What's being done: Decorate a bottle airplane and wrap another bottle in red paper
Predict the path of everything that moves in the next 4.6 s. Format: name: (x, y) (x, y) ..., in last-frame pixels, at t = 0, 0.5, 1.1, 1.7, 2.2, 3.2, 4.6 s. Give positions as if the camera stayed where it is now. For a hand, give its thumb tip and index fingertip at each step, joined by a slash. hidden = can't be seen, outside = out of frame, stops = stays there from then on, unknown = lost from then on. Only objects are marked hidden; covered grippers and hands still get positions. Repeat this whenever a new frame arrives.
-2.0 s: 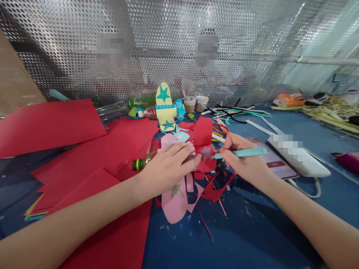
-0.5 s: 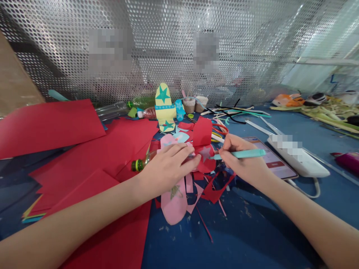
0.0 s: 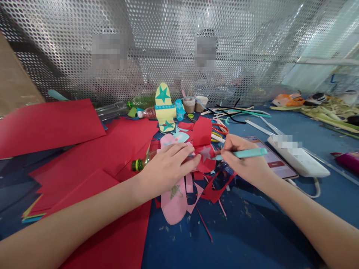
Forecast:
teal marker pen: (241, 155) (241, 153) (241, 154) (250, 151) (216, 211) (209, 187) (209, 187)
white charging cable: (314, 197) (314, 197) (314, 197) (314, 197) (314, 197) (304, 194) hidden
right hand: (223, 152)/(233, 156) (223, 151)/(234, 156) (224, 152)/(233, 156) (225, 145)/(234, 152) (223, 196)/(205, 196) (289, 184)/(296, 191) (301, 179)/(296, 177)

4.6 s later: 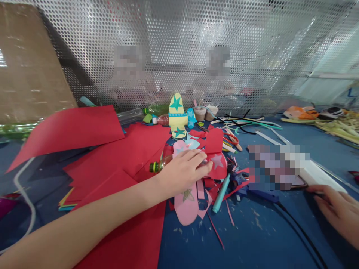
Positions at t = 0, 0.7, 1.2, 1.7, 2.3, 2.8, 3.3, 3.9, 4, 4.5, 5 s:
teal marker pen: (222, 194) (222, 194) (221, 197) (314, 213) (262, 160) (257, 168) (248, 163) (239, 172) (237, 174) (229, 169) (252, 217)
bottle airplane with pink and red paper wings: (189, 167) (189, 167) (189, 166) (189, 168) (191, 172) (189, 169) (193, 156) (196, 141) (196, 142) (194, 143) (200, 153)
white power bank: (314, 174) (283, 148) (267, 136) stops
left hand: (202, 169)/(211, 164) (203, 168)/(210, 164) (202, 168)/(211, 164) (205, 171)/(212, 168) (205, 171)/(212, 156) (200, 181)/(204, 153) unknown

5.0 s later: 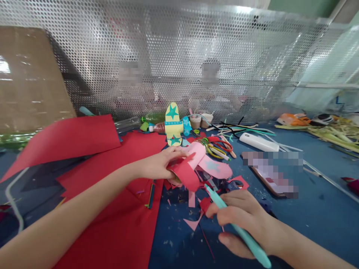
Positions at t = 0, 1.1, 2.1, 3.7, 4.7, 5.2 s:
teal marker pen: (237, 226) (233, 214) (237, 213) (223, 159) (220, 160) (233, 189)
bottle airplane with pink and red paper wings: (192, 161) (185, 156) (176, 135) (195, 163) stops
left hand: (180, 181)/(192, 159) (168, 171)/(176, 140) (157, 146)/(162, 141) (170, 169)/(178, 154) (174, 177)/(179, 150) (180, 182)/(180, 162)
right hand: (218, 235)/(219, 230) (218, 215)/(213, 213) (229, 221)/(219, 214) (218, 167)/(216, 159) (218, 167)/(213, 160) (224, 180)/(206, 179)

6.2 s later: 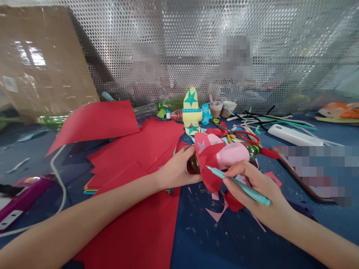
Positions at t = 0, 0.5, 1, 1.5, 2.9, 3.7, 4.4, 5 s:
teal marker pen: (238, 185) (235, 186) (243, 183) (246, 184) (240, 178) (244, 188) (253, 193) (235, 186)
right hand: (226, 179)/(229, 182) (224, 180)/(226, 185) (230, 175)/(234, 182) (231, 175)/(237, 183) (228, 171)/(232, 175) (234, 178)/(238, 188) (238, 179)/(241, 189) (223, 182)/(224, 186)

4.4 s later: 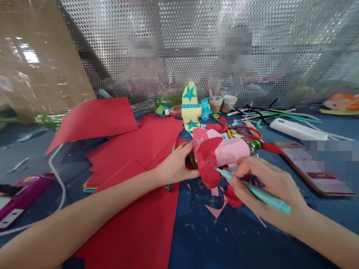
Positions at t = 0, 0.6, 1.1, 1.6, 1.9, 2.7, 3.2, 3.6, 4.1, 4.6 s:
teal marker pen: (252, 190) (234, 183) (237, 184) (242, 184) (243, 183) (249, 186) (245, 182) stops
right hand: (237, 175)/(240, 186) (222, 178)/(222, 182) (226, 176)/(227, 184) (231, 175)/(235, 187) (231, 175)/(234, 185) (235, 175)/(240, 184) (232, 173)/(235, 179) (231, 173)/(233, 179) stops

